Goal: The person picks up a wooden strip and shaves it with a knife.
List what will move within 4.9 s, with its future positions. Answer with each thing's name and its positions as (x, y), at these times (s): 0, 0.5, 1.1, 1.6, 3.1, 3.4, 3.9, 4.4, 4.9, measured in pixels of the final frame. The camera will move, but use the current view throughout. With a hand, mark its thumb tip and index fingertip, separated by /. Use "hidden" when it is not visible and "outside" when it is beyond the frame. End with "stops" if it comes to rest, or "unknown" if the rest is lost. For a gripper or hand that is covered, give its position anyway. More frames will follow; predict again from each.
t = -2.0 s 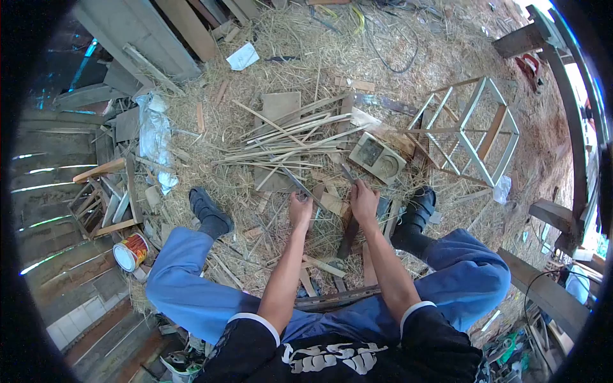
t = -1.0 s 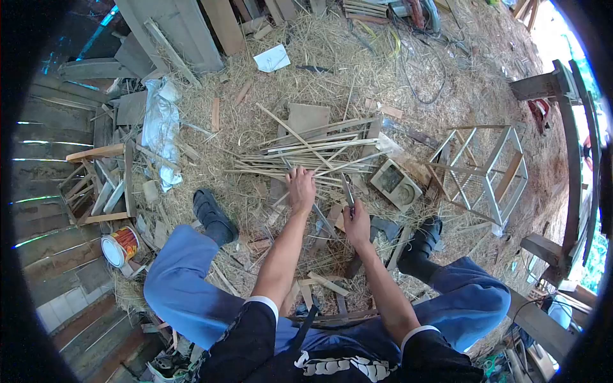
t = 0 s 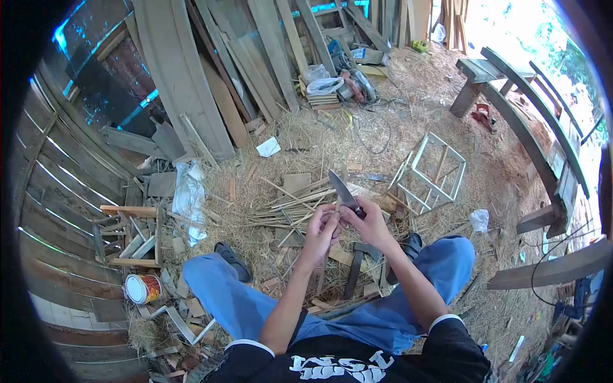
knife with dark handle: (347, 195) (381, 196) (415, 190) (314, 231) (332, 209) (335, 175) (341, 177) (302, 246) (279, 309)
long thin wooden strip: (326, 239) (346, 226) (300, 242) (276, 253) (332, 206) (339, 171) (343, 183) (304, 228) (286, 269)
left hand: (336, 215)/(338, 208) (343, 239)/(345, 235) (297, 245)/(303, 240) (271, 256)/(275, 240) (331, 213)/(331, 203) (337, 180)/(338, 179) (340, 182)/(345, 183) (304, 242)/(307, 237) (283, 297)/(286, 289)
right hand: (344, 209)/(343, 206) (371, 212)/(371, 215) (402, 201)/(403, 197) (321, 244)/(335, 203) (348, 211)/(350, 199) (348, 176)/(351, 168) (355, 179)/(356, 172) (324, 243)/(322, 236) (313, 305)/(315, 293)

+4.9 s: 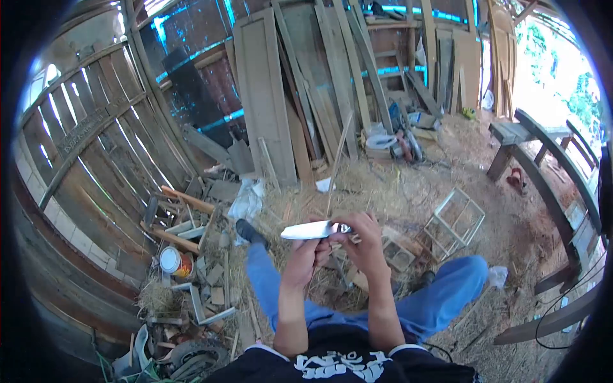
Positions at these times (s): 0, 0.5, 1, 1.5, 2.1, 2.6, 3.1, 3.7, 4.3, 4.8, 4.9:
knife with dark handle: (316, 230) (337, 241) (368, 235) (349, 229) (325, 239) (325, 241) (349, 229) (332, 228) (326, 229) (334, 229) (334, 230)
long thin wooden strip: (327, 213) (344, 231) (350, 253) (337, 223) (334, 230) (335, 232) (334, 238) (321, 231) (316, 233) (323, 234) (324, 235)
left hand: (320, 229)/(322, 227) (336, 242)/(341, 241) (344, 256)/(347, 264) (335, 228)/(339, 226) (331, 237)/(334, 240) (330, 241)/(335, 240) (327, 244)/(331, 251) (319, 237)/(328, 244) (312, 234)/(320, 241) (319, 233)/(325, 243) (318, 233)/(325, 243)
right hand: (335, 235)/(339, 223) (348, 250)/(354, 240) (377, 235)/(379, 236) (354, 231)/(349, 227) (335, 249)/(340, 237) (337, 249)/(342, 237) (356, 238)/(362, 230) (343, 240)/(350, 232) (339, 241)/(344, 232) (346, 240)/(352, 231) (346, 238)/(352, 231)

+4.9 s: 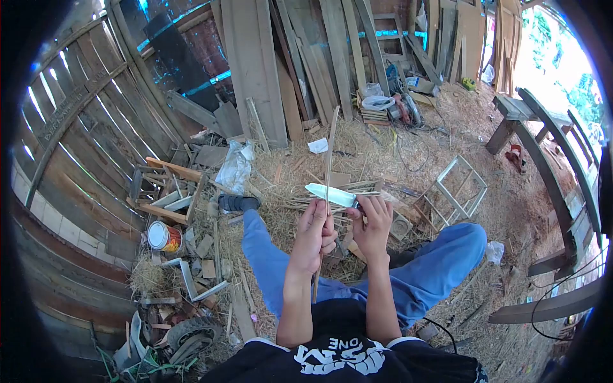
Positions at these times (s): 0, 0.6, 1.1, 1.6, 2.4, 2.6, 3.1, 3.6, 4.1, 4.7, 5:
knife with dark handle: (337, 196) (334, 189) (342, 190) (352, 203) (349, 199) (345, 199) (351, 208) (319, 202) (313, 207) (348, 194) (352, 191)
long thin wooden strip: (327, 203) (322, 214) (335, 215) (342, 226) (345, 229) (341, 227) (336, 226) (313, 221) (316, 217) (337, 216) (343, 215)
left hand: (320, 201)/(328, 213) (314, 210)/(327, 218) (328, 210)/(342, 212) (340, 216)/(349, 225) (340, 212)/(352, 219) (337, 212)/(348, 219) (334, 214)/(343, 222) (307, 209)/(311, 208) (312, 209)/(318, 211) (334, 215)/(340, 220) (338, 217)/(344, 222)
right hand: (351, 206)/(358, 197) (349, 205)/(354, 196) (359, 206)/(364, 192) (347, 224)/(348, 221) (348, 210)/(356, 209) (346, 212)/(356, 210) (346, 214)/(352, 211) (336, 216)/(339, 208) (334, 218)/(335, 204) (363, 206)/(365, 193) (368, 204)/(372, 193)

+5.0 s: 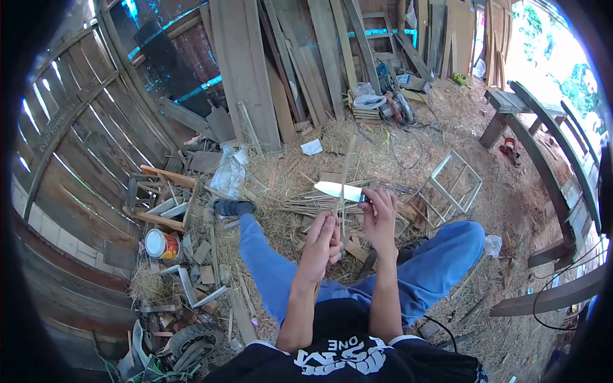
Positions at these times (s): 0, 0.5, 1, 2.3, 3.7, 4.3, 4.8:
knife with dark handle: (345, 191) (321, 194) (320, 195) (337, 188) (326, 195) (350, 181) (344, 184)
long thin wooden strip: (336, 216) (315, 226) (316, 227) (327, 240) (318, 249) (326, 249) (329, 223)
left hand: (332, 218)/(338, 223) (309, 213)/(319, 218) (313, 211)/(323, 216) (327, 223)/(331, 239) (321, 211)/(326, 219) (324, 214)/(333, 218) (331, 193)/(338, 201)
right hand: (362, 203)/(365, 193) (338, 207)/(342, 195) (339, 209)/(341, 200) (350, 204)/(354, 194) (341, 205)/(345, 194) (360, 194)/(363, 189) (347, 199)/(351, 194)

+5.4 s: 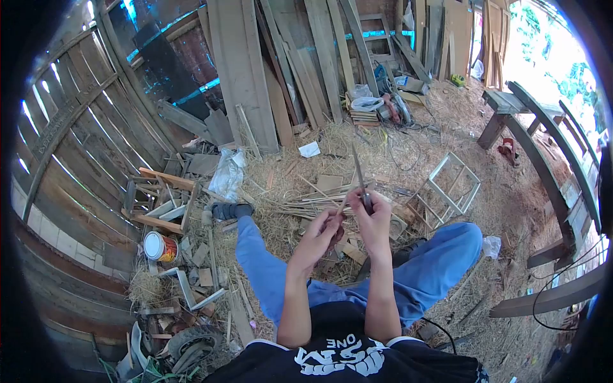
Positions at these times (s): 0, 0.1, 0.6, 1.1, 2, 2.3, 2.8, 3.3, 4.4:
knife with dark handle: (362, 182) (370, 180) (353, 196) (308, 206) (320, 210) (338, 202) (325, 198) (319, 200) (334, 198)
long thin wooden strip: (335, 220) (335, 220) (325, 213) (315, 212) (314, 223) (311, 232) (307, 231) (325, 231) (317, 249)
left hand: (340, 217)/(343, 219) (340, 221)/(344, 216) (325, 213)/(328, 200) (312, 213)/(317, 210) (316, 223)/(317, 223) (310, 233)/(314, 224) (307, 214)/(313, 205) (326, 217)/(332, 215) (321, 233)/(330, 227)
right hand: (352, 197)/(352, 197) (359, 192)/(357, 195) (350, 197)/(349, 197) (329, 217)/(328, 203) (339, 220)/(343, 205) (353, 214)/(356, 201) (340, 211)/(346, 201) (338, 215)/(342, 203) (348, 212)/(354, 202)

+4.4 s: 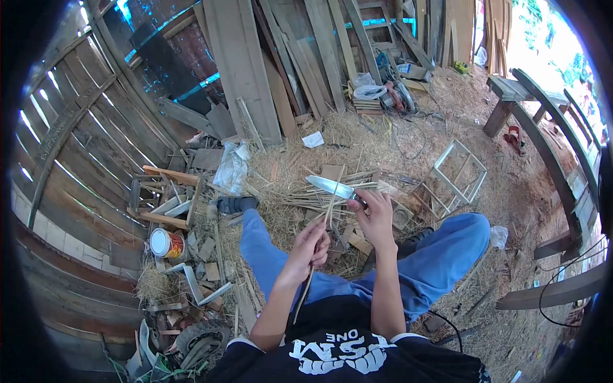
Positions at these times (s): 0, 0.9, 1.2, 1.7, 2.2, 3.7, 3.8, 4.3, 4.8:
knife with dark handle: (336, 189) (349, 202) (345, 204) (334, 188) (344, 190) (334, 193) (334, 196) (358, 178) (310, 201)
long thin wooden strip: (319, 241) (327, 260) (325, 252) (312, 236) (318, 239) (316, 246) (316, 245) (306, 245) (306, 231)
left hand: (323, 225)/(333, 218) (339, 225)/(346, 231) (337, 218)/(345, 225) (314, 207)/(324, 215) (325, 219)/(333, 228) (325, 219)/(328, 230) (325, 220)/(328, 231) (309, 217)/(318, 222) (307, 206)/(316, 209)
right hand: (351, 202)/(357, 193) (348, 210)/(350, 205) (337, 215)/(345, 212) (340, 210)/(344, 205) (357, 202)/(361, 192) (348, 205)/(354, 197) (351, 206)/(355, 198) (365, 195)/(365, 195) (325, 209)/(328, 201)

